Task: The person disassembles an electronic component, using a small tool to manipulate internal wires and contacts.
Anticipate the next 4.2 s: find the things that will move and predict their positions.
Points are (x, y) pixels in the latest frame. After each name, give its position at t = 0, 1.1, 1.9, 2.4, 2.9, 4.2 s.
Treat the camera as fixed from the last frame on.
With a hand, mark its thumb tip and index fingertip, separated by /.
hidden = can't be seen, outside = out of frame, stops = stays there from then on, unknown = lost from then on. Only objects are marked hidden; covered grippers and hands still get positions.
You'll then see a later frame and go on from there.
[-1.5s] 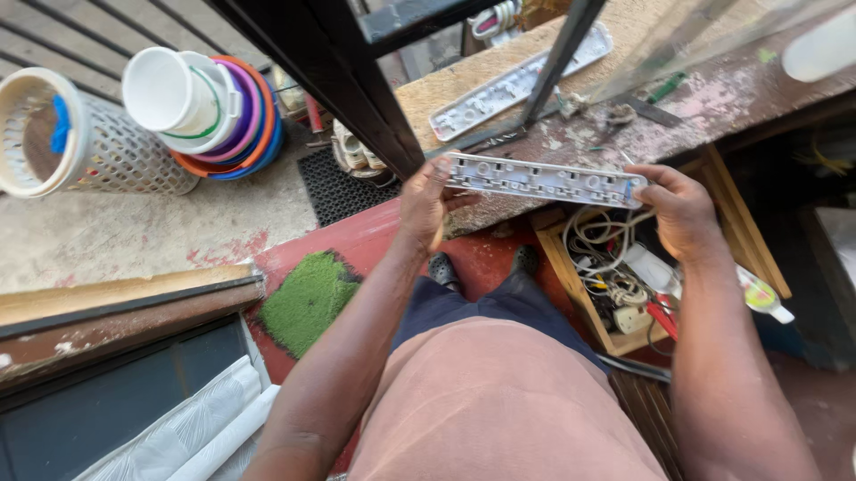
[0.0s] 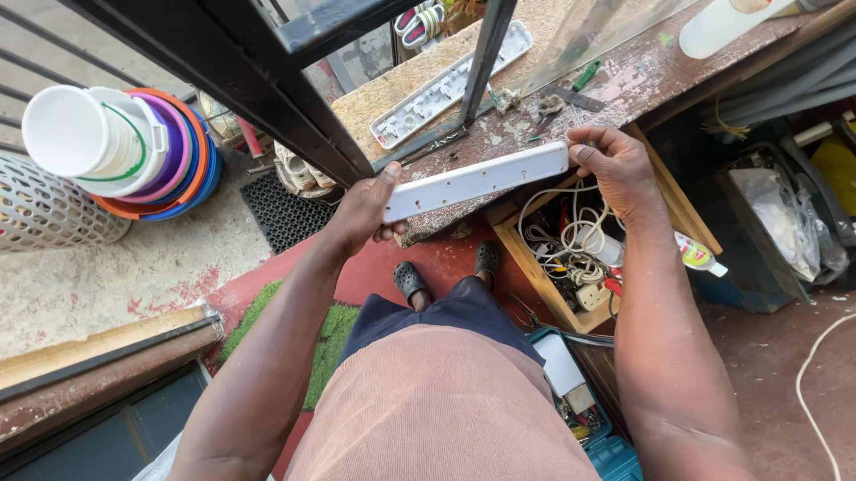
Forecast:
small dark-handled screwdriver: hidden hidden (534, 157) (494, 161) (488, 172) (514, 193)
thin metal contact strip: hidden hidden hidden (466, 162) (434, 194) (442, 194)
left hand: (393, 166)/(409, 207) (427, 220)/(412, 178) (430, 228)/(404, 174) (428, 235)/(393, 177) (413, 209)/(412, 192) (396, 202)/(402, 193)
right hand: (575, 151)/(572, 137) (586, 154)/(587, 133) (530, 163)/(535, 115) (475, 165)/(475, 157) (456, 187)/(460, 184) (481, 194)/(480, 183)

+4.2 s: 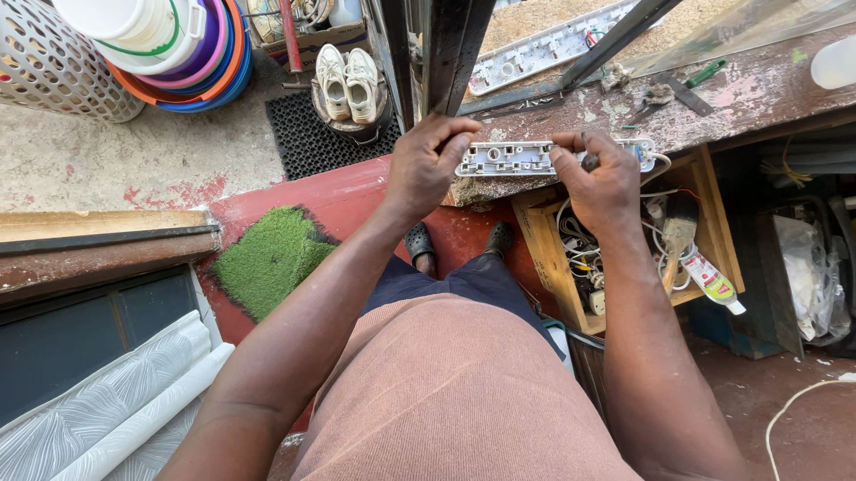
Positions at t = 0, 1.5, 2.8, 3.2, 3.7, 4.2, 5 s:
small dark-handled screwdriver: (588, 160) (613, 195) (516, 202) (524, 204) (573, 207) (612, 208) (617, 184)
thin metal contact strip: (515, 142) (534, 159) (474, 180) (497, 177) (541, 179) (580, 188) (579, 172)
left hand: (467, 137)/(475, 130) (467, 153)/(473, 146) (454, 187)/(451, 173) (490, 194)/(490, 174) (536, 188)/(537, 177) (579, 194)/(579, 183) (566, 222)/(565, 168)
right hand: (554, 153)/(554, 141) (589, 177)/(596, 162) (491, 190)/(497, 177) (500, 188)/(505, 173) (546, 190)/(545, 179) (586, 194)/(581, 192) (592, 167)/(596, 161)

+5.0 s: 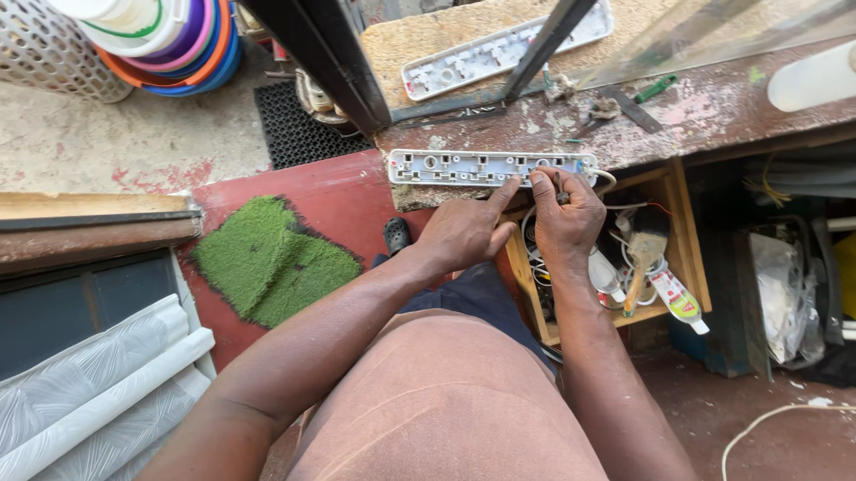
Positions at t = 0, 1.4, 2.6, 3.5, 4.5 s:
white power strip base with cord: (492, 168) (457, 166) (450, 165) (465, 159) (467, 158)
small dark-handled screwdriver: (560, 194) (473, 181) (495, 180) (503, 184) (494, 179)
left hand: (511, 228)/(514, 173) (439, 220)/(441, 171) (437, 199)/(441, 162) (443, 193)/(453, 168) (451, 178)/(455, 157)
right hand: (536, 175)/(542, 169) (460, 174)/(472, 172) (480, 178)/(485, 175) (489, 182)/(499, 176) (483, 179)/(492, 164)

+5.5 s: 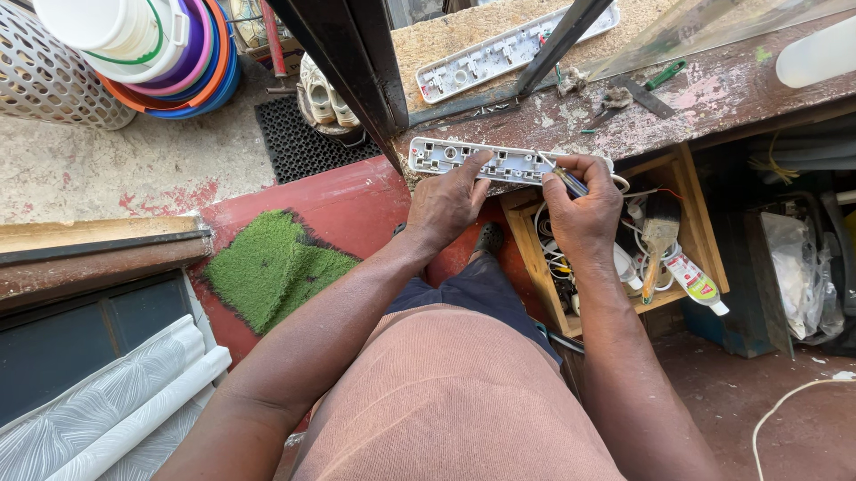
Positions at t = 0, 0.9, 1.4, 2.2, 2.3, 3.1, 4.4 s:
small dark-handled screwdriver: (564, 176) (513, 186) (513, 183) (540, 165) (539, 165) (525, 182) (534, 177)
left hand: (489, 184)/(487, 152) (459, 198)/(462, 176) (456, 202)/(457, 177) (483, 184)/(476, 162) (491, 187)/(478, 159) (496, 184)/(486, 165) (494, 184)/(489, 162)
right hand: (550, 174)/(560, 162) (498, 184)/(501, 170) (499, 180)/(504, 165) (524, 167)/(530, 156) (525, 168)/(535, 155) (514, 176)/(523, 172) (519, 174)/(522, 169)

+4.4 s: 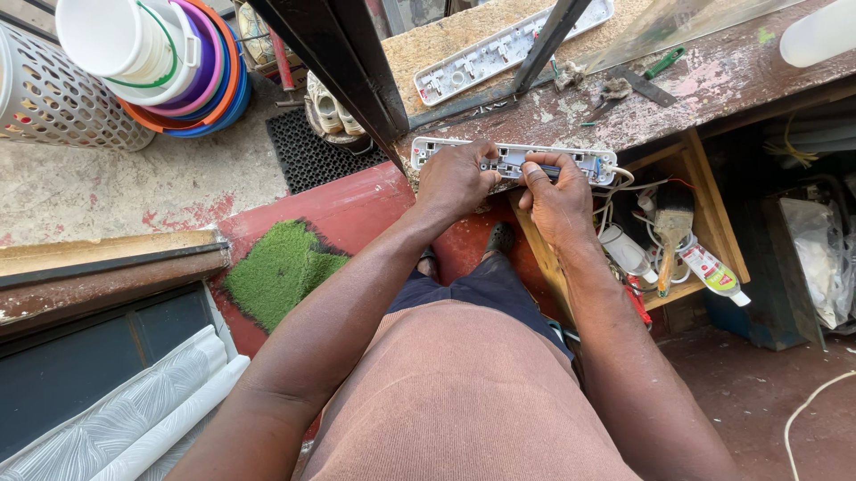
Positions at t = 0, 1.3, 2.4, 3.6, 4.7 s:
white power strip base with cord: (514, 162) (513, 160) (512, 152) (513, 144) (514, 144)
small dark-handled screwdriver: (540, 170) (522, 174) (517, 161) (531, 159) (538, 159)
left hand: (501, 179)/(494, 158) (495, 179)/(489, 156) (491, 176)/(479, 155) (486, 127)/(470, 137) (489, 157)/(495, 147)

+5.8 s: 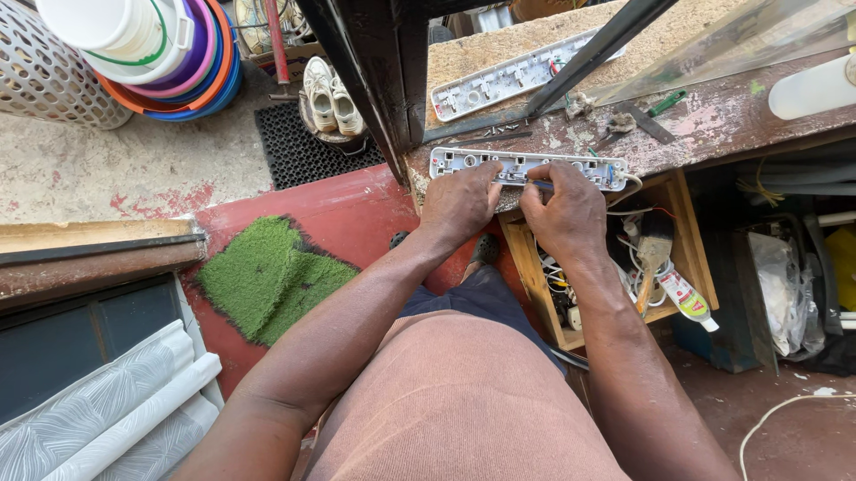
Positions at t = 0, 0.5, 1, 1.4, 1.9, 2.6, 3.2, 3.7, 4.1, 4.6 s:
small dark-handled screwdriver: (536, 183) (578, 178) (583, 177) (594, 170) (581, 163) (581, 157) (568, 161) (581, 155) (561, 163) (528, 171)
right hand: (529, 187)/(534, 176) (564, 177)/(573, 168) (568, 178)/(576, 165) (575, 167)/(581, 167) (565, 168)/(571, 158) (566, 160)/(567, 156) (555, 164)/(556, 165) (562, 151)/(566, 159) (557, 168)/(546, 165) (520, 174)/(519, 170)

